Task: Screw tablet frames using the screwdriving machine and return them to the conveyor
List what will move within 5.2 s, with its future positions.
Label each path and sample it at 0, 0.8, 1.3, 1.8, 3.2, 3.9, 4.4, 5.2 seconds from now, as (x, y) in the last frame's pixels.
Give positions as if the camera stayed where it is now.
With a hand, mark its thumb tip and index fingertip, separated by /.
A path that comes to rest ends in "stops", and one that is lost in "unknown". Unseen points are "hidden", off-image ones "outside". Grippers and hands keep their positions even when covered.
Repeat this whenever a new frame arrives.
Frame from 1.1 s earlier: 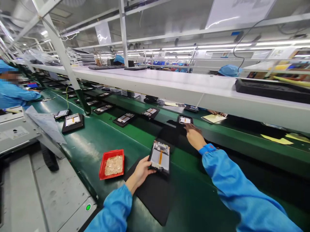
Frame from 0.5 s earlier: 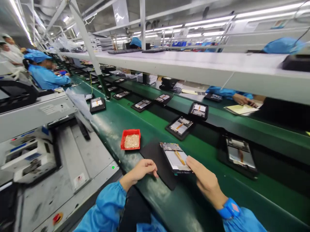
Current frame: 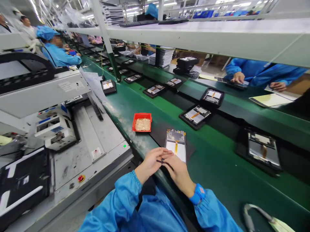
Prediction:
open tablet frame with orange ribbon cable: (176, 145) (176, 145) (176, 145) (176, 145) (176, 145) (175, 147) (119, 152) (89, 146)
open tablet frame with orange ribbon cable: (74, 101) (74, 101) (74, 101) (74, 101) (74, 101) (74, 101) (74, 101) (79, 132)
left hand: (165, 150)/(167, 151) (161, 158)/(166, 159) (162, 159)/(166, 161) (155, 147)/(157, 149) (165, 168)/(173, 165) (169, 161)/(167, 164) (105, 172)/(110, 176) unknown
right hand: (164, 165)/(161, 162) (165, 157)/(164, 162) (164, 158)/(165, 162) (169, 157)/(169, 160) (179, 169)/(174, 167) (192, 166)/(188, 161) (146, 148)/(146, 143) (74, 139)/(72, 129)

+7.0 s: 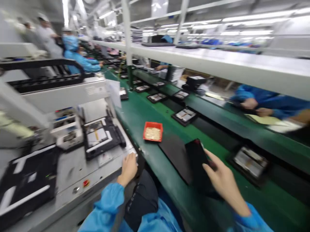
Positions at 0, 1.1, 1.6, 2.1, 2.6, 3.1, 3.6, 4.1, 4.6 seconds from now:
open tablet frame with orange ribbon cable: (200, 166) (187, 161) (183, 151) (208, 119) (209, 128) stops
open tablet frame with orange ribbon cable: (185, 115) (185, 115) (195, 117) (225, 112) (196, 161) (184, 161) stops
left hand: (133, 163)/(137, 157) (178, 171)/(177, 164) (169, 158)/(168, 154) (196, 125)/(190, 120) (175, 156)/(173, 154) (175, 165)/(174, 164) (175, 173)/(179, 175) (173, 172)/(177, 175) (173, 172)/(177, 177)
right hand: (205, 164)/(204, 150) (202, 138)/(199, 136) (192, 124)/(192, 119) (240, 117)/(232, 110) (221, 176)/(211, 166) (175, 183)/(170, 178) (180, 173)/(178, 178) (176, 173)/(175, 179) (176, 174)/(176, 181)

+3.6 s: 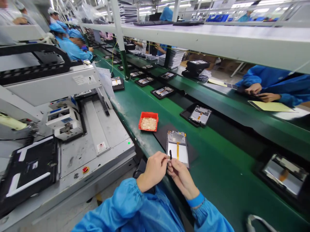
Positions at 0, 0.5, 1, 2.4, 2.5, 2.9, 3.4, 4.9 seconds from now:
open tablet frame with orange ribbon cable: (85, 94) (85, 94) (85, 94) (85, 94) (85, 94) (85, 94) (85, 94) (94, 117)
left hand: (167, 160)/(170, 161) (165, 159)/(169, 162) (164, 158)/(168, 163) (165, 165)/(172, 163) (169, 172)/(176, 167) (170, 175)/(177, 169) (174, 161)/(170, 163) unknown
right hand: (171, 159)/(170, 164) (167, 160)/(167, 165) (168, 161)/(167, 167) (183, 171)/(179, 173) (183, 171)/(179, 173) (189, 173)/(181, 166) (194, 166)/(193, 163) (92, 113)/(95, 112)

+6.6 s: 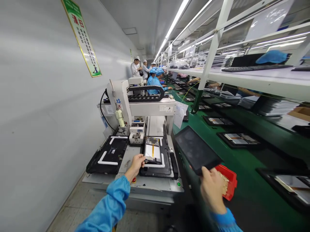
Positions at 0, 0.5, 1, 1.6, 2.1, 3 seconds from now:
open tablet frame with orange ribbon cable: (153, 151) (153, 152) (179, 136) (179, 136) (179, 136) hidden
open tablet frame with orange ribbon cable: (239, 139) (239, 139) (239, 139) (239, 139) (239, 139) outside
left hand: (147, 155)/(144, 159) (144, 167)/(150, 163) (179, 200)/(181, 197) outside outside outside

